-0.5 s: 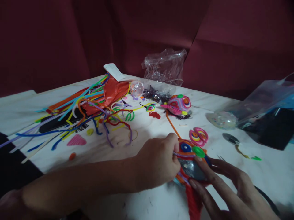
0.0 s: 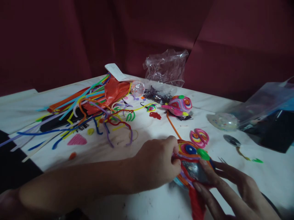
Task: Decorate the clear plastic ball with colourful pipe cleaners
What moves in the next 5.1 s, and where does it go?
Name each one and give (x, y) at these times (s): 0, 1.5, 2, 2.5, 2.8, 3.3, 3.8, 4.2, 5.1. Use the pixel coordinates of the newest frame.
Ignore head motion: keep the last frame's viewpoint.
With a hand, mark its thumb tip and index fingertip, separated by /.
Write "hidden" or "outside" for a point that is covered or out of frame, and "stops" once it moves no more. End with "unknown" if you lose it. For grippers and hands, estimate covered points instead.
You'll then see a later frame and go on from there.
clear plastic ball decorated with pipe cleaners and button eyes: (193, 168) (195, 169) (200, 173) (201, 175) (202, 176) (200, 174) (201, 174) (199, 173) (197, 174)
left hand: (175, 159)/(176, 157) (193, 164)/(197, 147) (200, 170)/(198, 141) (201, 171)/(196, 142) (202, 173)/(198, 147) (196, 167)/(195, 167) (196, 169)/(200, 166) (187, 167)/(184, 166) (176, 164)/(179, 168)

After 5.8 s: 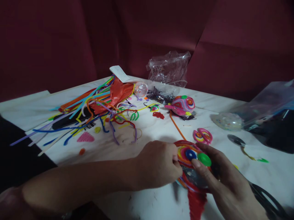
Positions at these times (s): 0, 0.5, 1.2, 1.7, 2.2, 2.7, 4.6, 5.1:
clear plastic ball decorated with pipe cleaners and button eyes: (193, 170) (192, 172) (191, 173) (191, 172) (191, 172) (194, 171) (193, 163) (193, 162)
left hand: (174, 163)/(174, 168) (176, 165)/(176, 168) (174, 170)/(174, 178) (177, 165)/(177, 172) (176, 166)/(179, 174) (188, 170)/(197, 148) (190, 163)/(198, 145) (191, 163)/(196, 143)

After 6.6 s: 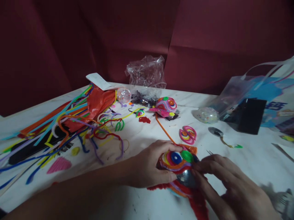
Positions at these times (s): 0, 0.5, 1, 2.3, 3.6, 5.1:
clear plastic ball decorated with pipe cleaners and button eyes: (183, 173) (182, 175) (183, 173) (178, 165) stops
right hand: (196, 175)/(195, 175) (196, 169)/(196, 179) (196, 162)/(196, 160) (201, 162)/(189, 151) (195, 165)/(187, 152) (185, 182)/(183, 178)

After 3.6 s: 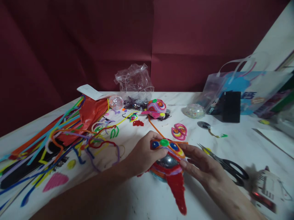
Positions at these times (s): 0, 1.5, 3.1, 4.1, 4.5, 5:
left hand: (167, 151)/(164, 143) (168, 152)/(164, 140) (169, 157)/(165, 141) (169, 162)/(171, 148) (169, 158)/(169, 145) (168, 155)/(169, 144)
right hand: (181, 159)/(176, 149) (175, 176)/(173, 172) (179, 162)/(179, 158) (173, 157)/(175, 154) (176, 155)/(174, 149) (177, 154)/(174, 147)

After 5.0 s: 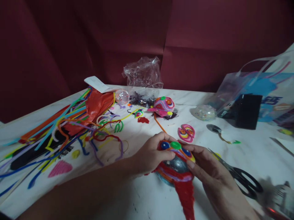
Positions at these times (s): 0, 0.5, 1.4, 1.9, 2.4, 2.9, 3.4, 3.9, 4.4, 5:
left hand: (176, 156)/(177, 145) (176, 153)/(176, 144) (175, 151)/(175, 142) (175, 142)/(174, 144) (176, 146)/(174, 144) (178, 146)/(175, 145) (176, 147)/(175, 145) (190, 166)/(177, 146) (179, 156)/(173, 145) (178, 153)/(171, 144)
right hand: (186, 157)/(184, 149) (189, 162)/(183, 141) (192, 163)/(193, 172) (192, 163)/(193, 169) (196, 166)/(195, 173) (197, 168)/(196, 170) (197, 168)/(196, 172) (196, 168)/(196, 174) (192, 166)/(198, 168) (189, 163)/(181, 149)

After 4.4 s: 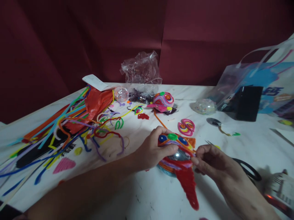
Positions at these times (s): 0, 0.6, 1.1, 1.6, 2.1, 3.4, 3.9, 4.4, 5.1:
clear plastic ball decorated with pipe cleaners and button eyes: (176, 155) (173, 154) (173, 162) (174, 160) (174, 162) (173, 160) (173, 161) (169, 158) (167, 156)
left hand: (179, 148)/(172, 138) (177, 146)/(171, 137) (184, 165)/(180, 139) (176, 162)/(181, 163) (180, 162)/(178, 161) (178, 159)/(177, 146) (178, 158)/(178, 147) (177, 156)/(174, 143) (178, 157)/(174, 143)
right hand: (191, 157)/(197, 159) (188, 155)/(181, 142) (186, 165)/(182, 150) (184, 164)/(180, 148) (183, 165)/(179, 149) (186, 159)/(181, 147) (184, 163)/(181, 148) (177, 156)/(173, 141) (178, 157)/(176, 143)

